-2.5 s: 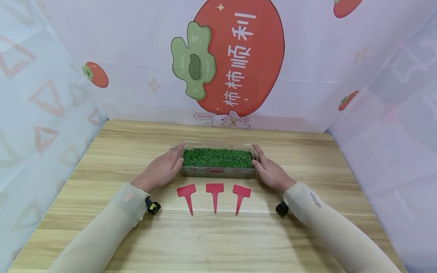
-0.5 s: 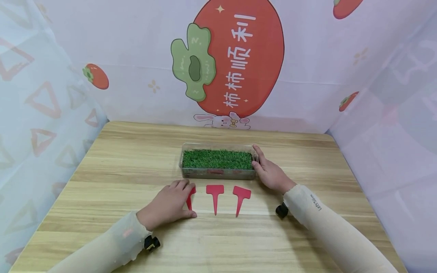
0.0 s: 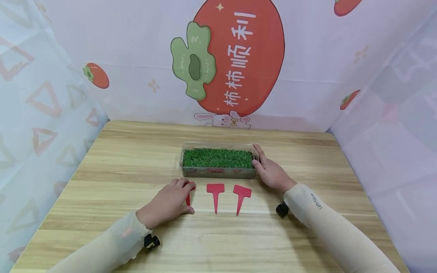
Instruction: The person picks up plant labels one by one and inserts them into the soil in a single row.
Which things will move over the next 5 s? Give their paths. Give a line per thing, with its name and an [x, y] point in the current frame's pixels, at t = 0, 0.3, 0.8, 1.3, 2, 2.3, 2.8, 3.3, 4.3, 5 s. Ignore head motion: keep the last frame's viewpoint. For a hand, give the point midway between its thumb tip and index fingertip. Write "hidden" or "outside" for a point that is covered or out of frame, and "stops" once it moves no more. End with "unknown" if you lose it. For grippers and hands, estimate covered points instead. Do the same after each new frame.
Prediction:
red T-shaped plant label: [188, 198] [187, 197] [185, 193] [184, 191] [189, 160] [192, 152] stops
left hand: [192, 200] [191, 199] [185, 189] [182, 187] [186, 157] [188, 146] [192, 149] [194, 153] [195, 154] [205, 159]

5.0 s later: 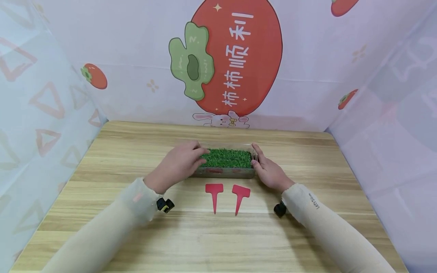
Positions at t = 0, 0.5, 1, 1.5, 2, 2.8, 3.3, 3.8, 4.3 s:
red T-shaped plant label: [214, 193] [214, 193] [214, 193] [215, 196] [215, 196] [216, 193] [215, 189] [216, 173] [219, 156]
left hand: [203, 159] [215, 186] [219, 201] [218, 203] [218, 201] [215, 190] [212, 187] [215, 174] [216, 158]

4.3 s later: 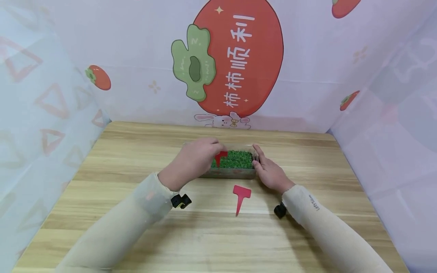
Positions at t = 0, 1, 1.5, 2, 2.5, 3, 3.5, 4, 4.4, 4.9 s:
left hand: [217, 158] [217, 152] [217, 151] [219, 152] [218, 150] [219, 154] [219, 155] [220, 153] [229, 158] [242, 188]

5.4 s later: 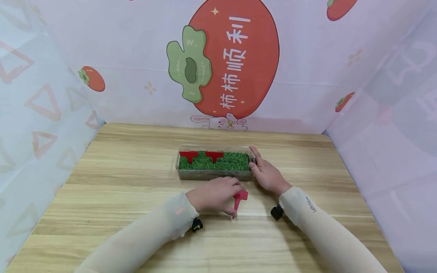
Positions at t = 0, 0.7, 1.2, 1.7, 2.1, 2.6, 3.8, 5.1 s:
red T-shaped plant label: [239, 197] [239, 200] [240, 200] [235, 205] [238, 197] [236, 196] [242, 171] [243, 156]
left hand: [238, 205] [241, 209] [239, 212] [241, 210] [237, 201] [235, 195] [242, 168] [240, 155]

